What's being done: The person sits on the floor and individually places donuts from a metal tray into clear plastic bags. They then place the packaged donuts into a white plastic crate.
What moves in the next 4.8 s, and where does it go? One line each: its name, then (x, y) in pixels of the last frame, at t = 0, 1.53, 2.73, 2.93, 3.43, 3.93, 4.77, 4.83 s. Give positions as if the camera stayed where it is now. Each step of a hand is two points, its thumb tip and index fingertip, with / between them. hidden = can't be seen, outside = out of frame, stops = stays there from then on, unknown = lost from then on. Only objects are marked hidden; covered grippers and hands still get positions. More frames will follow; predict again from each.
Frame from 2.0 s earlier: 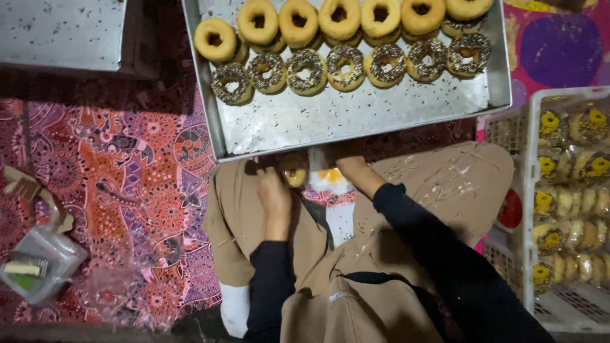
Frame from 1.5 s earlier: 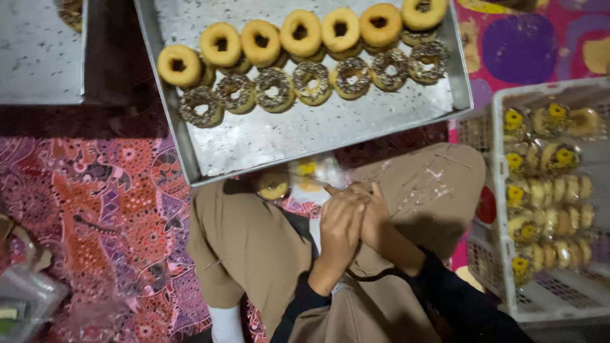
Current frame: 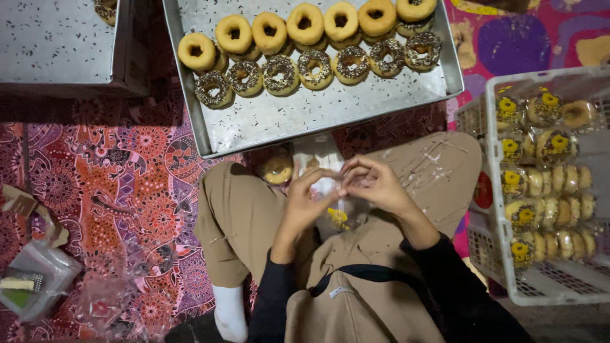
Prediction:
chocolate sprinkle donut: (422, 50) (420, 53) (284, 184) (357, 272) (323, 237) (258, 197) hidden hidden
clear bag with yellow logo: (336, 210) (266, 171) (291, 194) (361, 279) (326, 243) (260, 198) hidden hidden
left hand: (341, 191)/(329, 174) (243, 155)/(251, 154) (274, 190)/(270, 174) (336, 244)/(337, 239) (290, 262)/(293, 260) (244, 216)/(240, 216) (343, 189)/(347, 182) (337, 181)/(343, 182)
right hand: (345, 190)/(345, 174) (405, 99)/(420, 52) (326, 217)/(314, 200) (373, 254)/(359, 229) (374, 203)/(371, 182) (277, 206)/(279, 209) (355, 204)/(348, 186) (362, 194)/(359, 166)

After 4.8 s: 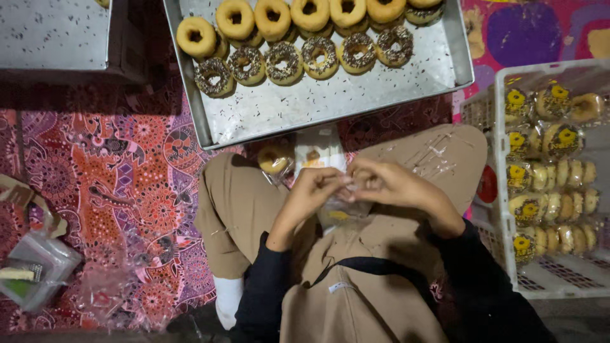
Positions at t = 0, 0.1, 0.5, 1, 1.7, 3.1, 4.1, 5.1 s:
chocolate sprinkle donut: (394, 46) (394, 46) (394, 46) (394, 46) (392, 43) (296, 265) (257, 212) (397, 226)
clear bag with yellow logo: (338, 210) (344, 211) (339, 206) (388, 157) (265, 151) (297, 277) (259, 214) (398, 226)
left hand: (346, 182)/(350, 176) (340, 175)/(346, 175) (326, 172)/(339, 177) (388, 221)/(390, 211) (233, 155)/(244, 142) (327, 293)/(317, 283) (241, 221)/(241, 229) (359, 205)/(373, 196)
right hand: (359, 198)/(352, 180) (366, 188)/(364, 159) (346, 210)/(344, 189) (355, 216)/(356, 191) (385, 62)/(417, 52) (341, 280)/(333, 269) (274, 209)/(278, 207) (388, 241)/(414, 184)

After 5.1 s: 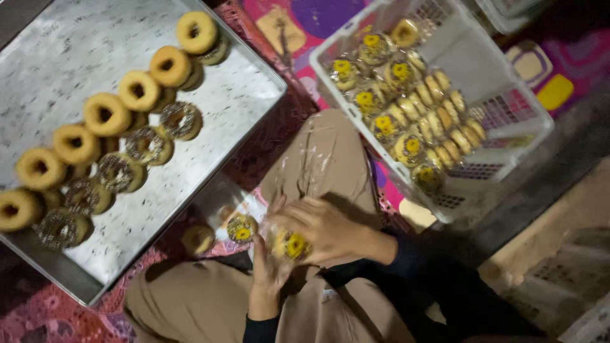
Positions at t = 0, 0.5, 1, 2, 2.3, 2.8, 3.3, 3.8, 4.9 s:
chocolate sprinkle donut: (242, 229) (242, 229) (233, 216) (462, 115) (446, 122) (443, 130) (435, 126) stops
chocolate sprinkle donut: (291, 245) (423, 95) (416, 96) stops
chocolate sprinkle donut: (180, 121) (180, 121) (180, 121) (180, 121) (180, 121) (180, 121) (180, 121) (180, 121) (168, 188)
clear bag with yellow logo: (242, 229) (242, 229) (235, 216) (462, 115) (446, 122) (443, 130) (436, 125) stops
clear bag with yellow logo: (291, 245) (423, 94) (417, 94) stops
clear bag with yellow logo: hidden hidden hidden hidden hidden hidden (218, 200) (225, 208) (108, 254)
left hand: (258, 243)/(275, 218) (228, 238)/(207, 226) (228, 231)/(213, 211) (234, 232)/(258, 207) (202, 249)/(227, 228) (195, 255)/(216, 239) (219, 225)/(207, 221) (224, 212)/(216, 217) (87, 268)/(91, 246)
right hand: (294, 262)/(279, 202) (414, 106)/(437, 74) (428, 108)/(446, 82) (428, 129)/(457, 100) (434, 134)/(453, 108) (456, 119)/(457, 113) (316, 157)/(319, 138) (213, 187)/(211, 180) (173, 217)/(151, 131)

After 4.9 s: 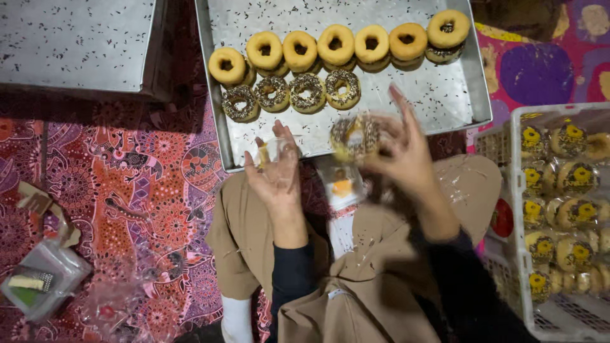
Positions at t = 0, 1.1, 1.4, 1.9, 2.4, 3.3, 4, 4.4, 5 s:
chocolate sprinkle donut: (355, 138) (366, 264) (381, 241) (312, 240) (286, 190) (289, 168) stops
chocolate sprinkle donut: (342, 89) (342, 89) (342, 89) (342, 89) (342, 89) (342, 89) (339, 82) (333, 178) (380, 262)
clear bag with yellow logo: (271, 154) (368, 269) (386, 254) (313, 238) (286, 193) (289, 168) stops
clear bag with yellow logo: hidden hidden hidden hidden (332, 183) (321, 185) (261, 157) (272, 151) (383, 270)
left hand: (246, 153)/(259, 140) (326, 222)/(333, 205) (372, 287)/(368, 278) (286, 201)/(288, 201) (276, 194)/(272, 199) (326, 185)/(314, 178) (230, 153)/(242, 144) (248, 155)/(263, 138) (337, 227)/(345, 217)
right hand: (358, 162)/(397, 90) (365, 259)/(343, 220) (398, 288)/(389, 271) (360, 218)/(356, 196) (320, 178)/(319, 169) (328, 181)/(320, 173) (333, 100)/(356, 74) (348, 191)/(355, 159) (379, 261)/(372, 245)

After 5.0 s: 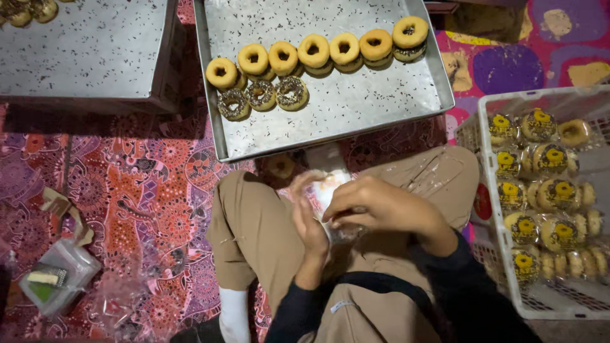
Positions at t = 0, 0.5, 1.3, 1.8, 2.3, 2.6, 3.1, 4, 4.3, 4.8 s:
chocolate sprinkle donut: (345, 225) (346, 202) (272, 181) (278, 167) stops
chocolate sprinkle donut: (292, 93) (292, 93) (292, 93) (292, 93) (290, 98) (294, 125) (310, 165) (293, 196) (316, 197) (288, 229)
clear bag with yellow logo: (341, 221) (346, 201) (273, 183) (278, 167) stops
clear bag with yellow logo: hidden hidden (321, 184) (313, 169) (234, 166) (227, 162) (261, 152) (296, 192) (314, 199) (288, 226)
left hand: (307, 194)/(314, 186) (338, 230)/(327, 214) (261, 187)/(258, 192) (315, 173)/(317, 175) (213, 166)/(219, 158) (209, 162)/(213, 146) (240, 157)/(252, 145) (274, 185)/(258, 173) (303, 223)/(295, 216) (266, 194)/(269, 193)
right hand: (340, 217)/(334, 204) (374, 209)/(368, 195) (313, 175)/(316, 174) (323, 189)/(317, 185) (288, 130)/(299, 99) (289, 138)/(299, 110) (311, 180)/(318, 148) (304, 210)/(292, 199) (334, 215)/(322, 207) (356, 206)/(347, 184)

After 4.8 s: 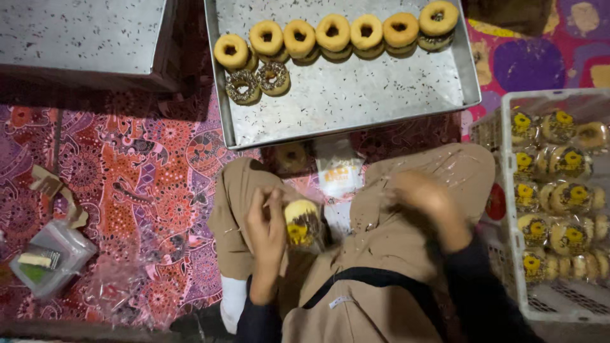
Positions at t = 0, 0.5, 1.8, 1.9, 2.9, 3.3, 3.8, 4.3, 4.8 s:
chocolate sprinkle donut: (302, 224) (266, 206) (293, 157) stops
chocolate sprinkle donut: (273, 78) (273, 78) (273, 78) (273, 78) (285, 172) (295, 164) (367, 207) (382, 212) (292, 209)
clear bag with yellow logo: (303, 223) (267, 206) (293, 158) stops
clear bag with yellow logo: hidden (336, 167) (343, 206) (344, 207) (236, 158) (296, 167) (365, 216) (378, 213) (293, 204)
left hand: (280, 187)/(283, 185) (257, 208)/(256, 216) (338, 183)/(353, 184) (341, 187)/(352, 180) (214, 159)/(223, 141) (282, 166)/(282, 130) (322, 194)/(331, 173) (376, 242)/(370, 233) (264, 181)/(267, 183)
right hand: (371, 198)/(362, 174) (319, 186)/(315, 188) (352, 208)/(347, 196) (352, 201)/(345, 187) (295, 184)/(300, 153) (315, 188)/(321, 159) (375, 228)/(367, 219) (384, 259)/(381, 244) (309, 195)/(302, 186)

